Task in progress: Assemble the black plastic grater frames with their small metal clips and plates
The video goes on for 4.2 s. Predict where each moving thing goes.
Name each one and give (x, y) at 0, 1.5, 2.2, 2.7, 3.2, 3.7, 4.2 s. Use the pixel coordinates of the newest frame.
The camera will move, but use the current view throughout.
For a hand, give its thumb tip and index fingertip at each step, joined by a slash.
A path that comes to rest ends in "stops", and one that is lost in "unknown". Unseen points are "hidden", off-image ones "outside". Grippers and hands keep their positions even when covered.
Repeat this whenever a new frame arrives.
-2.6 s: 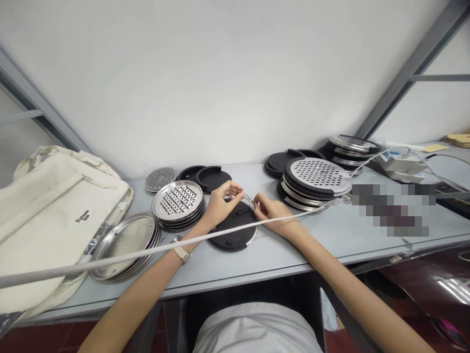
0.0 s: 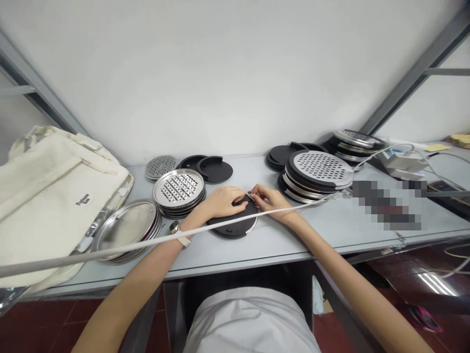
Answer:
right hand: (252, 195)/(251, 198) (246, 187)/(252, 191) stops

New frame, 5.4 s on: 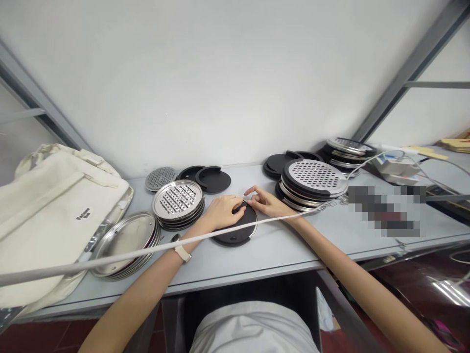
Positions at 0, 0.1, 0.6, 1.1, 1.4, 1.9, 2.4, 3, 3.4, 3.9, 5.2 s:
left hand: (245, 209)/(239, 212) (245, 208)/(238, 213) (244, 208)/(236, 213) (245, 208)/(238, 212) (246, 208)/(239, 211) (246, 209)/(241, 210) (245, 209)/(240, 212) (245, 208)/(246, 204) (244, 207)/(248, 203) (245, 207)/(249, 204) (245, 207)/(249, 196)
right hand: (249, 202)/(246, 199) (249, 203)/(251, 204) (247, 201)/(255, 208) (247, 200)/(253, 209) (247, 201)/(252, 210) (248, 202)/(251, 210) (248, 202)/(250, 210) (248, 203)/(247, 209) (248, 204)/(243, 204) (247, 202)/(246, 209) (250, 204)/(259, 211)

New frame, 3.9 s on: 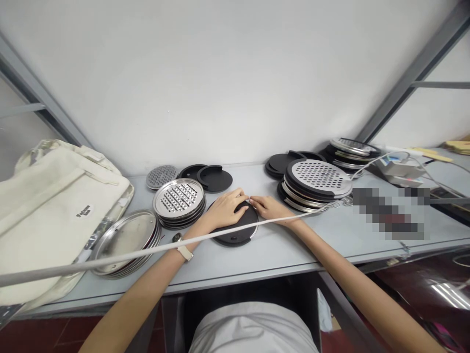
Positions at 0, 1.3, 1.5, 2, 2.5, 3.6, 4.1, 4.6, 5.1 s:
right hand: (249, 201)/(248, 209) (252, 203)/(261, 211) (251, 200)/(259, 210) (250, 202)/(250, 211) (251, 203)/(246, 208) (251, 205)/(252, 214) (252, 204)/(256, 216) stops

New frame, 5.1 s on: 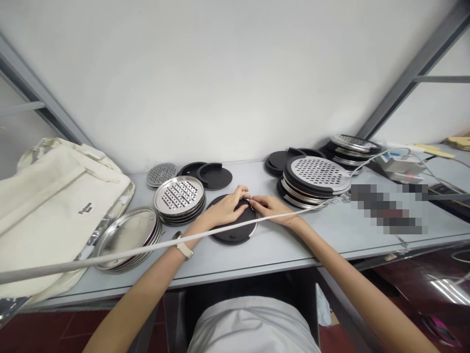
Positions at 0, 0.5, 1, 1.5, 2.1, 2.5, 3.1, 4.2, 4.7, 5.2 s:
left hand: (247, 206)/(252, 195) (246, 206)/(252, 194) (247, 206)/(252, 195) (247, 207)/(252, 196) (246, 206)/(252, 195) (247, 207)/(254, 193) (248, 208)/(239, 208) (248, 208)/(242, 208) stops

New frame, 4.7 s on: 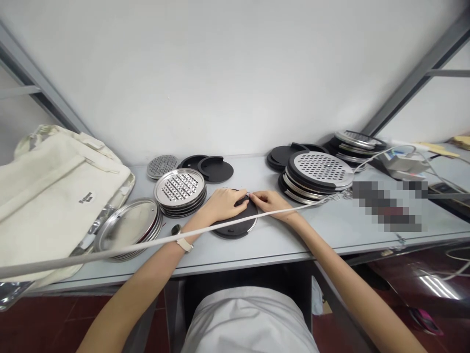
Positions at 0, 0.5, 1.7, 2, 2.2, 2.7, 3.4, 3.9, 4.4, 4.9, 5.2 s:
left hand: (248, 203)/(242, 201) (248, 203)/(244, 200) (248, 202)/(241, 203) (248, 202)/(241, 202) (248, 202)/(245, 194) (248, 201)/(250, 195) (249, 201)/(249, 193) stops
right hand: (249, 196)/(262, 206) (252, 193)/(256, 201) (250, 195)/(255, 204) (250, 195)/(255, 204) (250, 195)/(255, 204) (249, 194)/(255, 205) (249, 194)/(252, 205) (249, 193)/(252, 204) (249, 194)/(253, 205) (251, 191)/(256, 201) (253, 190)/(259, 200)

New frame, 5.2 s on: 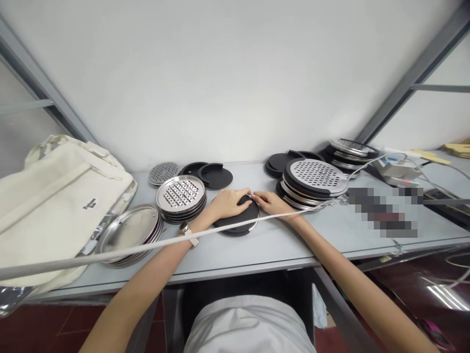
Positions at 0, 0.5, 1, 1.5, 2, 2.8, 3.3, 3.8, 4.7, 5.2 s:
left hand: (251, 202)/(249, 196) (250, 203)/(252, 196) (250, 203)/(253, 197) (250, 203)/(252, 197) (251, 204)/(246, 200) (250, 205)/(244, 206) stops

